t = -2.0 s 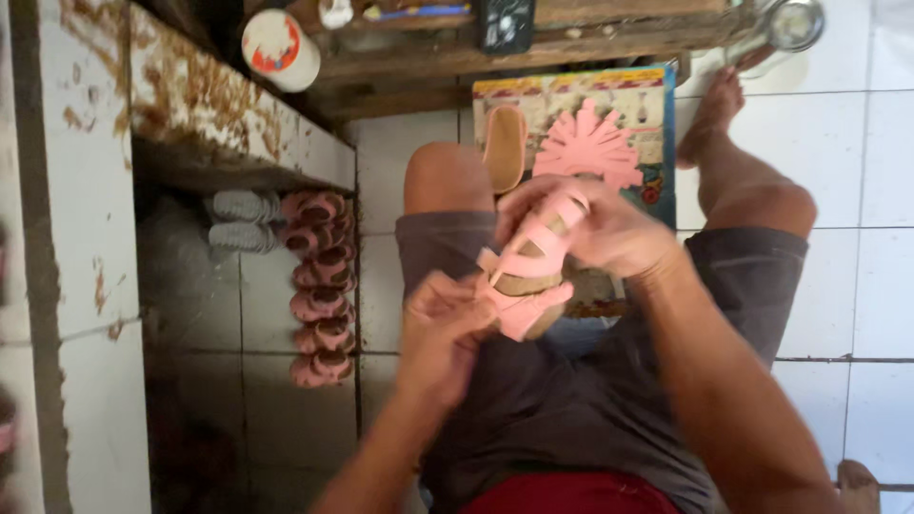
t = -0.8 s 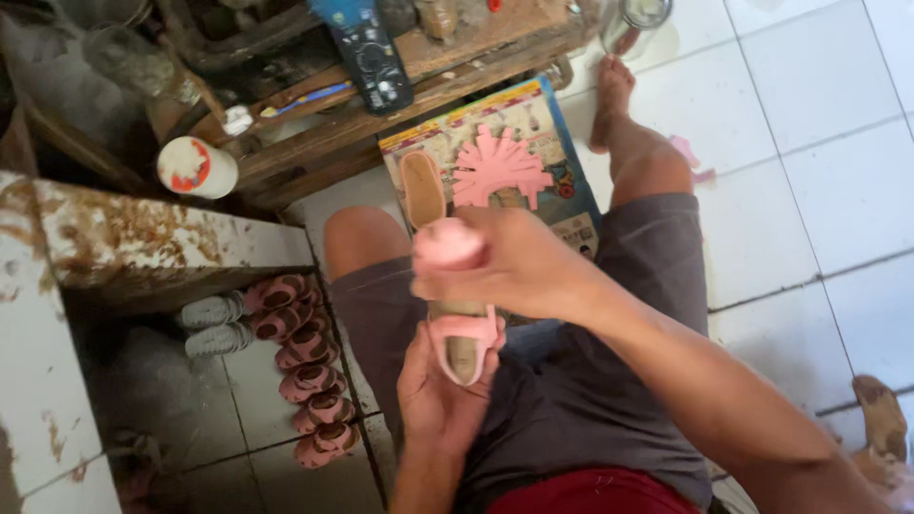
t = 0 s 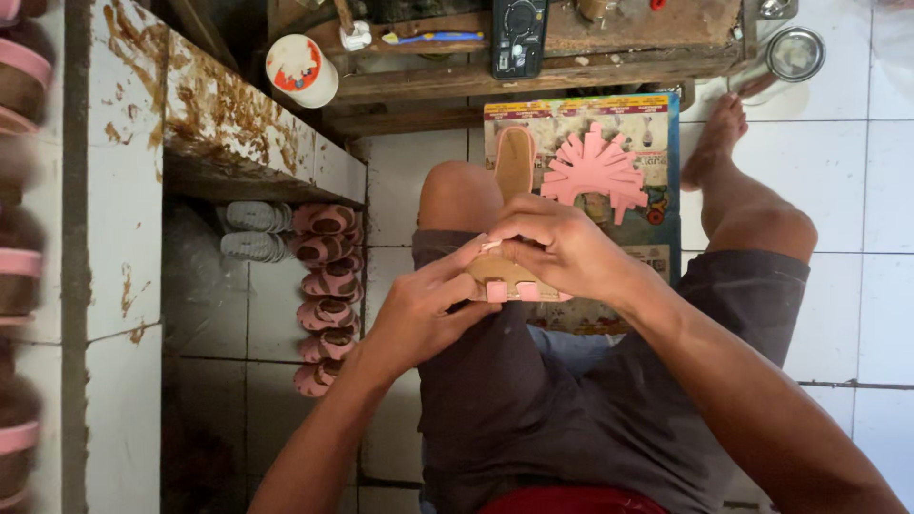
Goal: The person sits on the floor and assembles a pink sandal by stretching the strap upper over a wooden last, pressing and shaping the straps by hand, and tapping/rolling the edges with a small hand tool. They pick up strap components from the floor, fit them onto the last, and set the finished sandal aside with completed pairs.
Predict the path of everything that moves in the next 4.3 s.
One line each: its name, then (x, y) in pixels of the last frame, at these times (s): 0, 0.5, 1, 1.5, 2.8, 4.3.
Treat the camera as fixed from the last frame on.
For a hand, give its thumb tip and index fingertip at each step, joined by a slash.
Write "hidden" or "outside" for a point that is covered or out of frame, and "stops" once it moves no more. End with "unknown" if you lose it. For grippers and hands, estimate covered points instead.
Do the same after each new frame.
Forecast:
pink strappy sandal on a last: (514, 274) (506, 287) (513, 279) (616, 270) (595, 370) (498, 343)
metal pipe tool with reddish wrap: hidden hidden hidden hidden (642, 280) (608, 236)
left hand: (496, 305)/(475, 295) (491, 314)/(481, 298) (499, 307)/(484, 287) (586, 324)/(567, 238) (581, 354)/(594, 325) (476, 307)/(503, 279)
right hand: (499, 251)/(491, 240) (518, 296)/(491, 270) (559, 274)/(544, 243) (632, 313)/(598, 252) (622, 365)/(601, 323) (598, 270)/(621, 245)

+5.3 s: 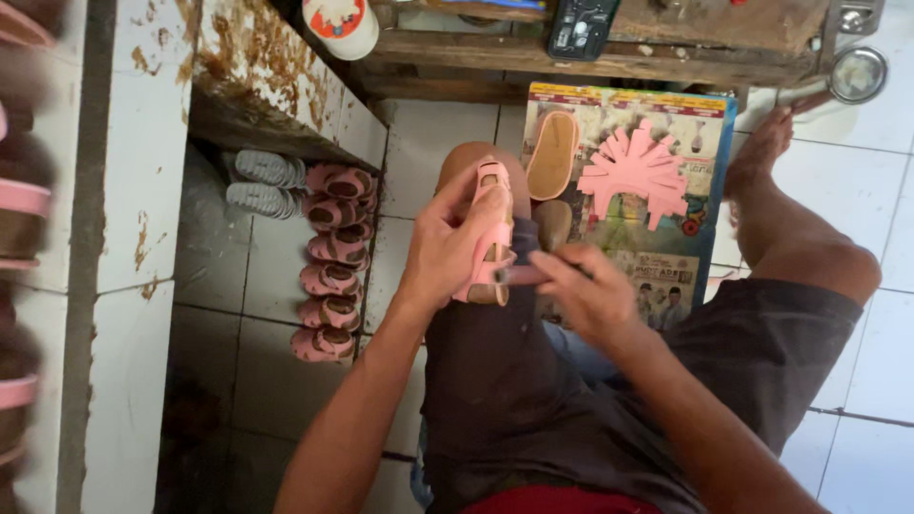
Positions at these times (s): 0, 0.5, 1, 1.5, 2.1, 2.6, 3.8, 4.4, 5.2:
pink strappy sandal on a last: (488, 236) (498, 235) (512, 234) (507, 247) (504, 236) (503, 244) (501, 259) (511, 256) (526, 225)
metal pipe tool with reddish wrap: (526, 274) (550, 263) (510, 271) (524, 237) (551, 257) (512, 221) (544, 252) (546, 258) (524, 250)
left hand: (496, 197)/(494, 165) (508, 199)/(508, 167) (521, 200)/(519, 167) (510, 199)/(512, 168) (510, 199)/(512, 169) (499, 195)/(511, 172) (531, 281)/(535, 207) (535, 277)/(538, 209) (543, 280)/(548, 190)
right hand: (539, 284)/(536, 253) (555, 279)/(555, 245) (548, 292)/(546, 261) (550, 263)/(551, 233) (563, 268)/(564, 236) (548, 254)/(549, 224) (565, 270)/(565, 235) (575, 266)/(576, 236) (572, 265)/(573, 233)

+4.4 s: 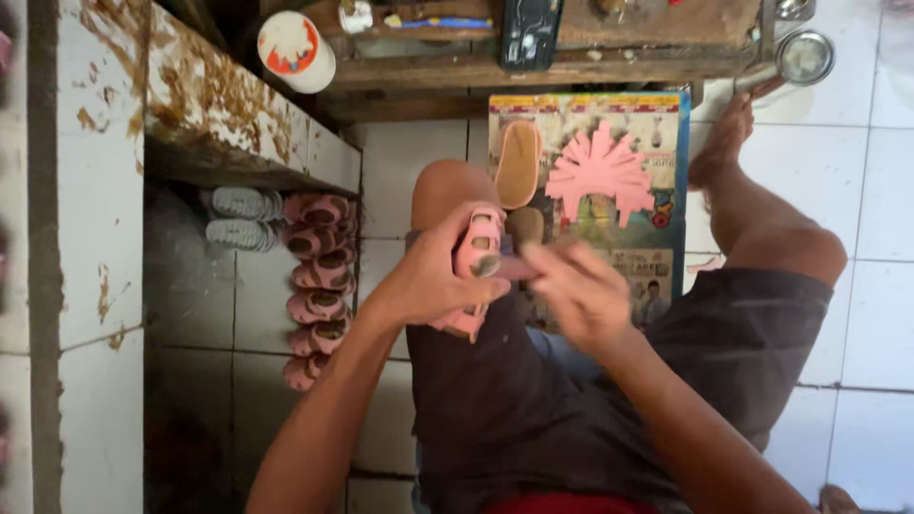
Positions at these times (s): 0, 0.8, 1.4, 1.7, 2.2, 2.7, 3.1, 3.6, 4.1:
pink strappy sandal on a last: (476, 268) (482, 238) (484, 256) (477, 258) (494, 266) (485, 269) (492, 260) (478, 247) (498, 251)
metal pipe tool with reddish wrap: (511, 267) (488, 261) (543, 256) (529, 264) (518, 275) (534, 252) (549, 261) (532, 251) (570, 248)
left hand: (500, 287)/(497, 220) (504, 289)/(499, 202) (509, 297)/(508, 213) (507, 300)/(506, 217) (506, 301)/(508, 221) (509, 302)/(518, 228) (513, 295)/(525, 221) (505, 283)/(502, 200) (523, 287)/(532, 206)
right hand: (541, 272)/(536, 243) (536, 272)/(531, 241) (557, 272)/(552, 240) (547, 274)/(540, 244) (548, 275)/(543, 245) (558, 268)/(551, 237) (569, 273)/(567, 238) (564, 258)/(560, 227) (587, 254)/(567, 258)

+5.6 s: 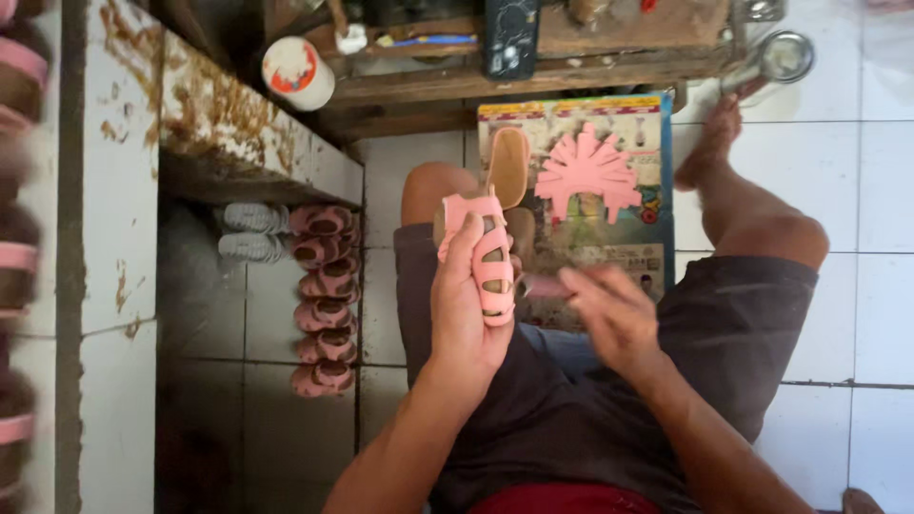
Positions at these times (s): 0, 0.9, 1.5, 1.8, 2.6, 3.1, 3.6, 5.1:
pink strappy sandal on a last: (483, 257) (463, 238) (463, 246) (432, 240) (434, 233) (452, 235) (452, 237) (459, 252)
metal pipe tool with reddish wrap: (546, 286) (581, 272) (552, 266) (516, 267) (498, 261) (502, 256) (481, 255) (493, 231)
left hand: (474, 221)/(493, 218) (462, 214)/(454, 218) (455, 228)/(453, 208) (418, 220)/(410, 202) (438, 213)/(406, 185) (443, 211)/(422, 180) (443, 213)/(429, 183) (458, 226)/(444, 190)
right hand: (569, 296)/(565, 269) (599, 288)/(589, 262) (523, 296)/(517, 279) (540, 284)/(526, 260) (515, 270)/(505, 245) (524, 267)/(514, 239) (511, 260)/(501, 234) (517, 242)/(510, 215)

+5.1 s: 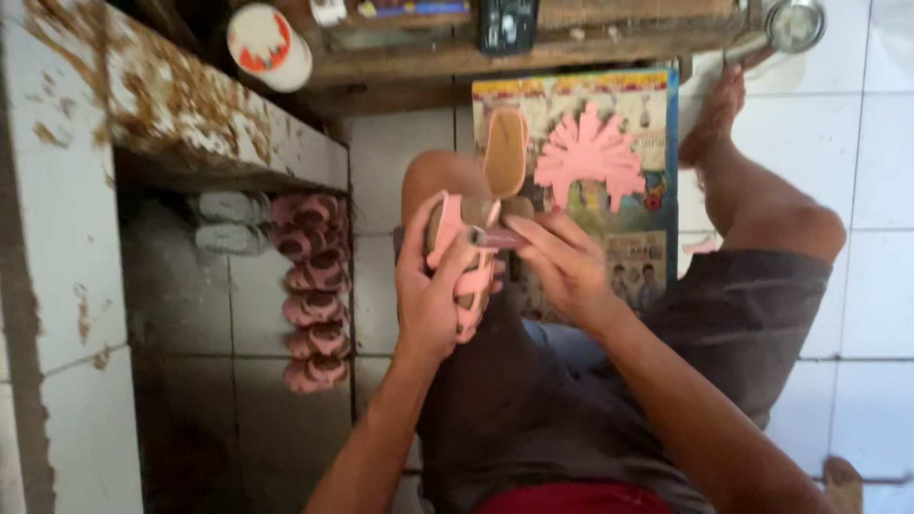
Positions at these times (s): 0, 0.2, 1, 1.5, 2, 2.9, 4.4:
pink strappy sandal on a last: (466, 264) (469, 261) (480, 277) (510, 296) (327, 278) hidden hidden
metal pipe tool with reddish wrap: (501, 238) (524, 235) (579, 228) (622, 306) (598, 268) (572, 221) (585, 224)
pink and tan insole: (506, 151) (506, 151) (506, 151) (506, 151) (506, 151) (506, 151) (667, 70)
left hand: (464, 238)/(446, 195) (461, 237)/(445, 193) (483, 262)/(475, 208) (415, 281)/(457, 235) (317, 296)/(307, 265) (314, 176)/(294, 156) outside
right hand: (527, 250)/(519, 221) (537, 247)/(534, 217) (562, 254)/(544, 234) (555, 338)/(565, 301) (542, 281)/(548, 245) (570, 230)/(575, 209) (681, 104)/(687, 77)

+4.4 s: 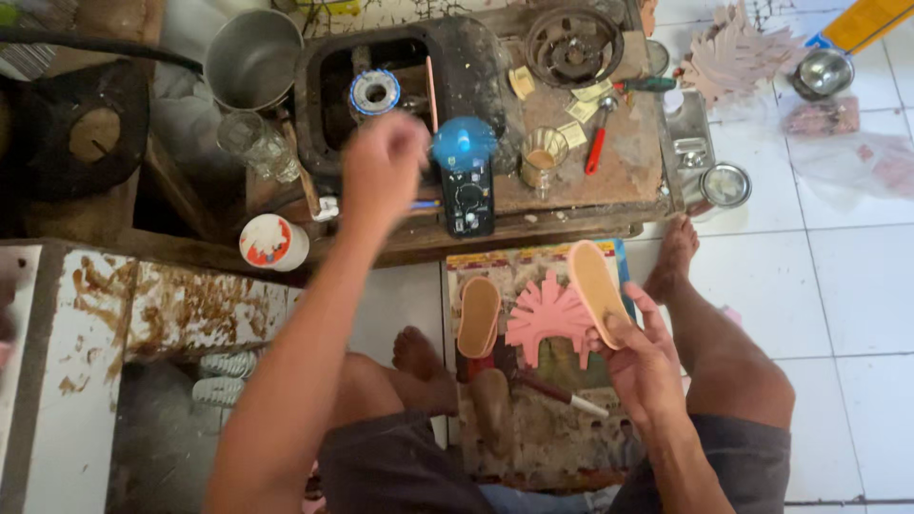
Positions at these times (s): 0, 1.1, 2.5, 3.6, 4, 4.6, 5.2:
pink and tan insole: (597, 293) (414, 64) (429, 105) stops
pink and tan insole: (430, 93) (371, 255) (406, 352) outside outside outside (509, 457)
bare wooden shoe last: (488, 405) (488, 405) (492, 420) outside outside outside (532, 456)
left hand: (425, 145)/(426, 144) (376, 265)/(380, 257) (401, 362)/(395, 337) outside/(558, 459) outside/(584, 478) outside/(572, 481) outside/(488, 408)
right hand: (612, 324)/(617, 296) (414, 75)/(410, 73) (492, 436)/(504, 415) outside outside outside outside/(596, 480)

